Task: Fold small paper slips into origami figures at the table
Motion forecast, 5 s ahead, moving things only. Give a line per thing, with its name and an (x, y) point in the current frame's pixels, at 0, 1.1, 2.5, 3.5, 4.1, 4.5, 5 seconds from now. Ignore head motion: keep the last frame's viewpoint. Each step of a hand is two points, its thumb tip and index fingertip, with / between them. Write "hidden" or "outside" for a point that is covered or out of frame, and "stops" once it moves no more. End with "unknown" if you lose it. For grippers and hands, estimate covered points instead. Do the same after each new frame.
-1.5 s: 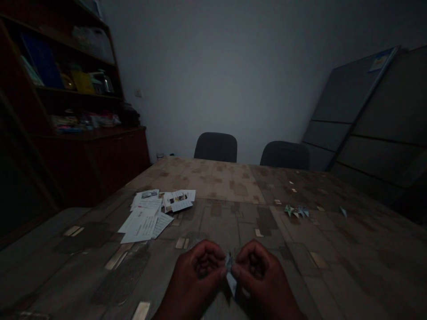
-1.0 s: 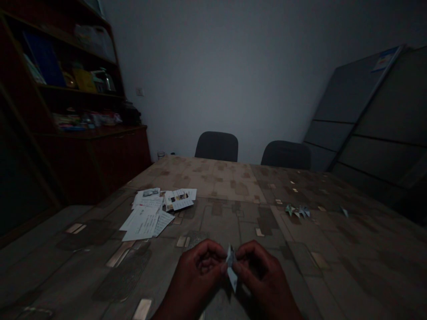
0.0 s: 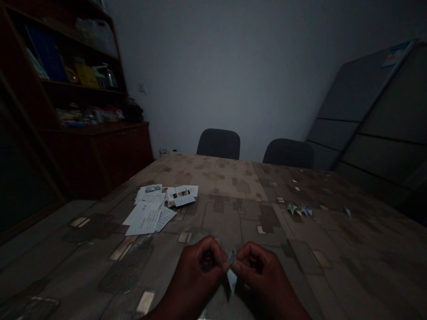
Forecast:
pale blue folded origami paper: (232, 274) (231, 262) (233, 262) (233, 264) (232, 266) stops
left hand: (225, 267)/(220, 270) (233, 255)/(226, 268) (231, 256)/(231, 271) (223, 268)/(231, 272) (226, 270)/(230, 273) (229, 271)/(229, 275) (226, 267)/(227, 250)
right hand: (232, 265)/(238, 267) (235, 263)/(238, 270) (241, 266)/(239, 263) (240, 268)/(240, 270) (237, 266)/(235, 275) (238, 269)/(241, 273) (235, 265)/(246, 263)

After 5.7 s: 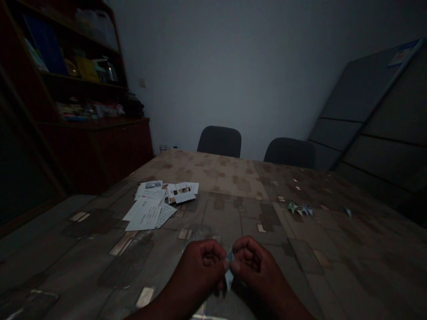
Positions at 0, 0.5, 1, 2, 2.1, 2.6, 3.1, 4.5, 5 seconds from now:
pale blue folded origami paper: (230, 269) (231, 268) (229, 266) (227, 261) (226, 261) (230, 262) (230, 252) (230, 262) (231, 263)
left hand: (234, 263)/(224, 265) (232, 260)/(222, 264) (231, 260)/(224, 265) (229, 257)/(220, 262) (228, 257)/(221, 263) (229, 255)/(224, 262) (226, 256)/(231, 257) (228, 252)/(221, 258) (232, 253)/(223, 252)
right hand: (228, 266)/(236, 259) (235, 251)/(240, 267) (235, 264)/(237, 270) (232, 258)/(236, 267) (232, 258)/(234, 265) (231, 257)/(238, 268) (237, 256)/(237, 263) (236, 263)/(230, 268) (240, 264)/(232, 265)

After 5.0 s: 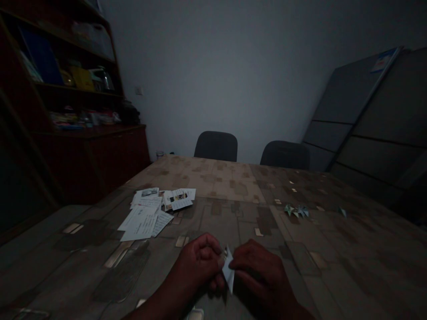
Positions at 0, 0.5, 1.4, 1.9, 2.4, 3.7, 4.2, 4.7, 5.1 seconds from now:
pale blue folded origami paper: (228, 269) (232, 266) (228, 256) (229, 258) (228, 260) (229, 270) (232, 268) (229, 260) (228, 260)
left hand: (229, 259)/(220, 259) (228, 269)/(229, 269) (227, 260)/(219, 268) (228, 260)/(217, 266) (232, 263)/(218, 268) (230, 272)/(222, 279) (232, 269)/(223, 278) (228, 264)/(222, 272) (228, 266)/(224, 272)
right hand: (237, 270)/(229, 271) (238, 265)/(233, 267) (235, 262)/(239, 271) (231, 263)/(237, 269) (231, 264)/(239, 267) (230, 261)/(236, 270) (234, 252)/(238, 271) (230, 266)/(237, 276) (232, 267)/(237, 275)

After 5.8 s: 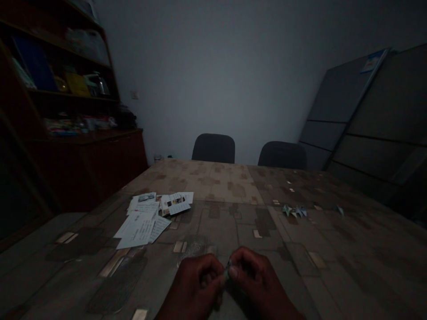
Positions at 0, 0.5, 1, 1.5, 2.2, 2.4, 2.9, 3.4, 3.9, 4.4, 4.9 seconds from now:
pale blue folded origami paper: (227, 270) (227, 266) (228, 263) (228, 262) (230, 267) (231, 269) (230, 270) (226, 277) (227, 270) (226, 273) (226, 267)
left hand: (225, 275)/(223, 289) (224, 271)/(221, 283) (227, 270)/(223, 277) (222, 266)/(221, 269) (226, 266)/(221, 265) (226, 265)/(222, 265) (225, 264)/(222, 259) (225, 264)/(220, 267) (221, 259)/(215, 266) (222, 262)/(216, 267) (218, 260)/(215, 267)
right hand: (230, 270)/(233, 276) (231, 271)/(234, 273) (234, 270)/(234, 266) (234, 270)/(235, 271) (234, 270)/(237, 270) (233, 272)/(237, 271) (234, 274)/(238, 273) (229, 282)/(232, 278) (233, 270)/(230, 261) (231, 275)/(232, 274) (231, 277)/(232, 261)

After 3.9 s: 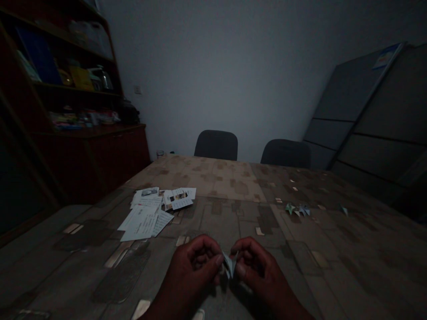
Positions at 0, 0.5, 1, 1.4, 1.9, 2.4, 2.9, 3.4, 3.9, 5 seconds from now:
left hand: (224, 255)/(218, 261) (225, 257)/(219, 262) (221, 256)/(218, 262) (221, 258)/(220, 262) (221, 257)/(222, 251) (223, 263)/(223, 272) (222, 259)/(234, 259) (222, 260)/(231, 262) (221, 258)/(227, 264) (223, 262)/(224, 272)
right hand: (236, 266)/(233, 257) (234, 271)/(234, 270) (234, 273)/(235, 257) (228, 279)/(230, 259) (232, 276)/(230, 260) (232, 268)/(225, 263) (233, 267)/(230, 262) (233, 270)/(232, 265) (231, 271)/(232, 268) (230, 268)/(234, 271)

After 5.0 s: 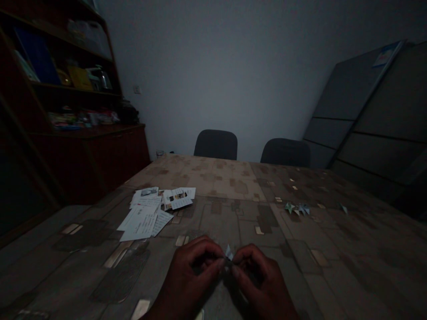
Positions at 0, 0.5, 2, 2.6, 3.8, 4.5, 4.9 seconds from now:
pale blue folded origami paper: (228, 260) (227, 268) (226, 270) (227, 263) (227, 268) (230, 257) (229, 267)
left hand: (223, 261)/(224, 271) (220, 261)/(228, 264) (226, 254)/(223, 265) (227, 252)/(215, 268) (228, 263)/(222, 266) (226, 268)/(225, 265) (226, 263)/(235, 264)

